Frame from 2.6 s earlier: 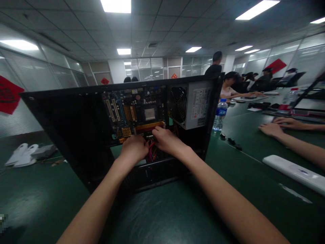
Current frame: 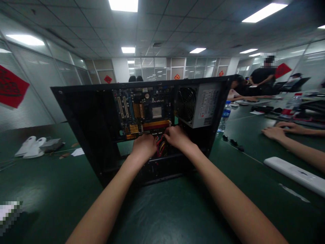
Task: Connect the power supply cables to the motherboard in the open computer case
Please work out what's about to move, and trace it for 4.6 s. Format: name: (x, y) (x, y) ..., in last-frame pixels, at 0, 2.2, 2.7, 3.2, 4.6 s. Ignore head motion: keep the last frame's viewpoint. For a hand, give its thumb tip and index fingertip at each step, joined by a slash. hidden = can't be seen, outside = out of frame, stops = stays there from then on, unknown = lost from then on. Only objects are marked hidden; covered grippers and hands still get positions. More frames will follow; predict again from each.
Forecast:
power connector with multicolored cables: (160, 139) (151, 137) (152, 135) (156, 137) (156, 137)
left hand: (156, 140)/(153, 144) (153, 139)/(152, 137) (157, 137)/(155, 135) (157, 138)/(158, 139) (155, 137)/(153, 147)

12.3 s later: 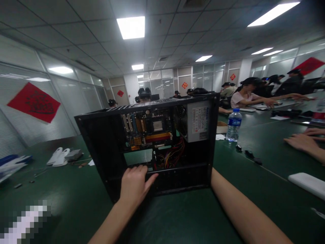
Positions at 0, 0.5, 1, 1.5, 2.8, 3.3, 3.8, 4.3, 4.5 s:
black open computer case: (153, 147) (150, 148) (143, 151) (143, 151) (143, 151) (143, 151) (143, 151) (146, 147) (147, 146)
power connector with multicolored cables: (156, 163) (150, 163) (153, 143) (159, 137) (158, 140) (153, 147) (153, 144) (161, 148) (159, 148)
left hand: (154, 171)/(147, 175) (150, 168)/(155, 165) (150, 144)/(154, 142) (155, 143)/(158, 138) (156, 151)/(158, 131) (155, 157)/(156, 139) (153, 150)/(156, 141) (160, 147)/(161, 157) (158, 149)/(156, 159)

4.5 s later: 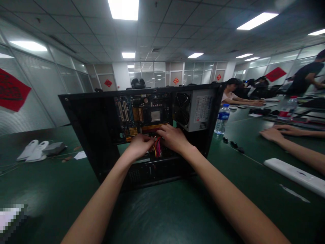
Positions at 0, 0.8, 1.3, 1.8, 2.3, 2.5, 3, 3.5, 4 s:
left hand: (155, 139)/(153, 150) (151, 142)/(150, 150) (152, 144)/(150, 151) (152, 145)/(150, 152) (151, 144)/(149, 152) (151, 144)/(150, 151) (152, 142)/(150, 148) (153, 138)/(149, 142) (153, 138)/(150, 143)

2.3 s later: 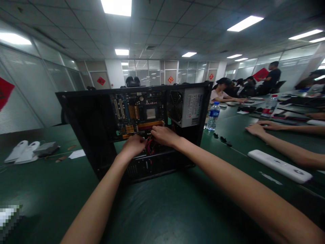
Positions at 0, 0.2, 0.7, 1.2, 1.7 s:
left hand: (147, 140)/(145, 148) (147, 141)/(146, 147) (148, 138)/(146, 144) (149, 135)/(145, 138) (149, 135)/(146, 139)

